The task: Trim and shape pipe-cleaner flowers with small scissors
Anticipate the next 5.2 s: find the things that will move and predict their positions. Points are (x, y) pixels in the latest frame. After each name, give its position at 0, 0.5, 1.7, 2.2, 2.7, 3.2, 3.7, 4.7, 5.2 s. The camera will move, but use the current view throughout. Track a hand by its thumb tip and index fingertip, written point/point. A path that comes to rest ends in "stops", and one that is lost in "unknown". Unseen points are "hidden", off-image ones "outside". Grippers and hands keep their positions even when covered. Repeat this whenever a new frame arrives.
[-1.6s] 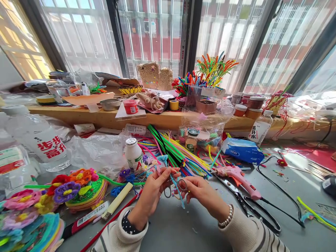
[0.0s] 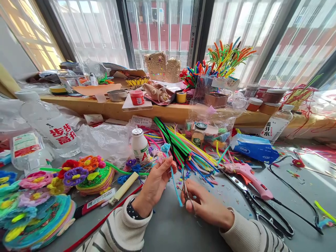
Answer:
small metal scissors: (186, 193) (181, 195) (179, 191) (183, 197) (180, 200) (181, 192) (184, 199) (183, 193) (189, 184)
light blue pipe-cleaner flower with blue stem: (172, 174) (175, 175) (171, 171) (172, 175) (176, 179) (174, 173) (176, 177) (177, 174) (185, 163)
left hand: (172, 159)/(173, 165) (175, 161)/(176, 166) (169, 157)/(170, 157) (169, 157)/(170, 159) (175, 162)/(174, 164) (167, 157)/(168, 157) (173, 161)/(174, 162) (173, 161)/(170, 162) (181, 165)/(182, 165)
right hand: (184, 205)/(185, 205) (178, 218)/(186, 212) (175, 207)/(192, 209) (184, 213)/(182, 216) (181, 216)/(182, 219) (177, 201)/(191, 209) (190, 216)/(185, 221) (180, 203)/(190, 210) (181, 191)/(197, 197)

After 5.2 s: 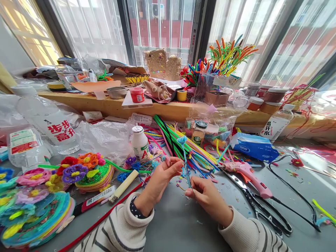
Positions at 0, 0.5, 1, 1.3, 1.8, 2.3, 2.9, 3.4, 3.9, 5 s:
small metal scissors: (189, 182) (190, 182) (190, 184) (191, 185) (190, 184) (190, 185) (190, 183) (191, 185) (190, 181) (194, 176)
light blue pipe-cleaner flower with blue stem: (185, 161) (187, 163) (188, 166) (189, 166) (186, 163) (188, 166) (185, 165) (189, 167) (186, 165) (193, 162)
small pipe-cleaner flower with pink stem: (165, 160) (177, 165) (177, 167) (177, 168) (176, 167) (177, 168) (176, 167) (177, 169) (175, 168) (176, 166)
left hand: (181, 163)/(183, 163) (189, 173)/(187, 176) (187, 173)/(185, 180) (188, 174)/(184, 181) (186, 171)/(182, 178) (187, 174)/(182, 180) (186, 174)/(181, 181) (186, 177)/(183, 183) (185, 175)/(181, 181) (193, 178)/(189, 184)
right hand: (182, 189)/(197, 195) (183, 187)/(197, 194) (190, 189)/(187, 198) (191, 192)/(189, 200) (185, 190)/(194, 199) (192, 193)/(187, 202) (186, 189)/(193, 197) (193, 190)/(186, 199) (187, 187)/(192, 199) (191, 184)/(192, 192)

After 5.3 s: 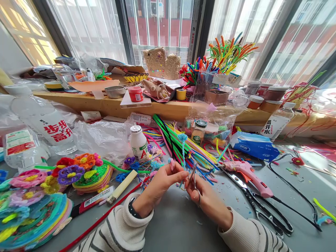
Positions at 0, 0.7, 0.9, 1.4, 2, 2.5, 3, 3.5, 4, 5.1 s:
small metal scissors: (193, 181) (190, 187) (190, 187) (190, 183) (194, 181) (191, 183) (192, 180) (192, 181) (193, 179) (195, 178)
light blue pipe-cleaner flower with blue stem: (184, 160) (188, 160) (186, 161) (186, 158) (188, 159) (191, 160) (189, 158) (190, 159) (192, 161) (194, 165)
small pipe-cleaner flower with pink stem: (172, 164) (174, 165) (173, 165) (172, 164) (173, 165) (174, 166) (173, 165) (175, 166) (175, 167) (177, 168)
left hand: (188, 173)/(183, 179) (190, 176)/(182, 181) (189, 175)/(181, 180) (188, 173)/(180, 178) (189, 174)/(184, 181) (191, 176)/(188, 185) (188, 172)/(186, 178) (190, 177)/(186, 183) (191, 179)/(185, 184) (193, 184)/(184, 187)
right hand: (193, 191)/(189, 192) (190, 197)/(191, 202) (183, 196)/(195, 198) (192, 191)/(190, 198) (188, 185)/(197, 193) (192, 192)/(189, 196) (194, 189)/(190, 196) (189, 190)/(187, 193) (194, 189)/(186, 193) (194, 187)/(186, 192)

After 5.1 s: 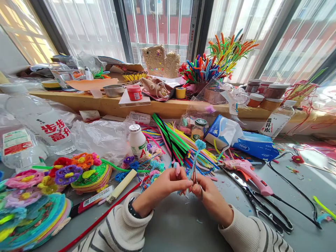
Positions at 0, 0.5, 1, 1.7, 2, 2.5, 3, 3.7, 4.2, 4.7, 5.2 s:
small metal scissors: (194, 177) (194, 180) (190, 180) (193, 181) (193, 182) (191, 181) (190, 185) (190, 182) (190, 184) (193, 180) (191, 180)
light blue pipe-cleaner flower with blue stem: (194, 165) (191, 162) (186, 165) (188, 170) (189, 171) (187, 169) (186, 174) stops
left hand: (193, 183)/(184, 186) (193, 181)/(184, 182) (188, 173)/(181, 178) (191, 178)/(184, 183) (193, 180)/(185, 185) (192, 179)/(184, 183) (190, 176)/(184, 181) (189, 172)/(185, 177) (188, 172)/(184, 176) (190, 173)/(185, 178) (191, 174)/(186, 179)
right hand: (194, 187)/(186, 191) (187, 185)/(195, 191) (184, 188)/(197, 194) (194, 188)/(185, 194) (191, 188)/(184, 194) (184, 187)/(191, 194) (188, 193)/(189, 197) (186, 192)/(191, 196) (187, 191)/(187, 196) (191, 186)/(186, 193) (187, 188)/(188, 194)

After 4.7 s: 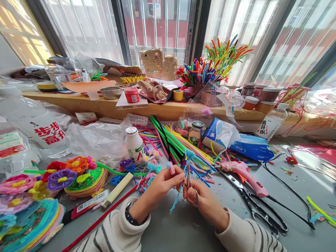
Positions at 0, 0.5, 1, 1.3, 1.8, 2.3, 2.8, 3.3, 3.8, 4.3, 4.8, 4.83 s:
right hand: (188, 189)/(183, 197) (183, 191)/(184, 197) (184, 192)/(185, 199) (181, 186)/(188, 196) (179, 188)/(188, 198) (185, 191)/(181, 198) (181, 187)/(197, 196) (185, 191)/(188, 198) (184, 190)/(190, 198) (186, 191)/(184, 198) (181, 188)/(195, 197) (181, 188)/(195, 197)

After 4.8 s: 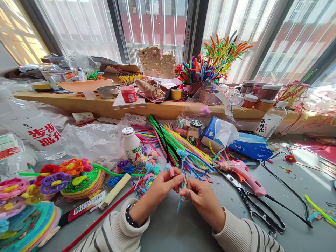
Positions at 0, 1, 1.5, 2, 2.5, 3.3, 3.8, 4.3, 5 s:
small metal scissors: (186, 183) (187, 183) (188, 181) (205, 165) (203, 165) (199, 169) (199, 168) (189, 175) (187, 180)
light blue pipe-cleaner flower with blue stem: (182, 178) (182, 179) (183, 179) (187, 184) (187, 188) (169, 164) (176, 163) (175, 167) (172, 170)
small pipe-cleaner flower with pink stem: (170, 169) (170, 170) (171, 170) (176, 174) (176, 174) (158, 167) (158, 165) (157, 161) (155, 157)
left hand: (186, 177)/(181, 181) (186, 177)/(182, 183) (185, 177)/(182, 182) (189, 185)/(185, 188) (189, 183)/(186, 186) (175, 168)/(177, 168) (176, 169)/(176, 168) (176, 163)/(173, 162) (168, 160)/(167, 160)
right hand: (178, 189)/(193, 198) (178, 189)/(193, 198) (181, 188)/(183, 196) (193, 168)/(191, 173) (192, 171)/(191, 176) (187, 173)/(184, 176) (187, 173)/(188, 182) (179, 179)/(177, 180) (175, 186)/(176, 191)

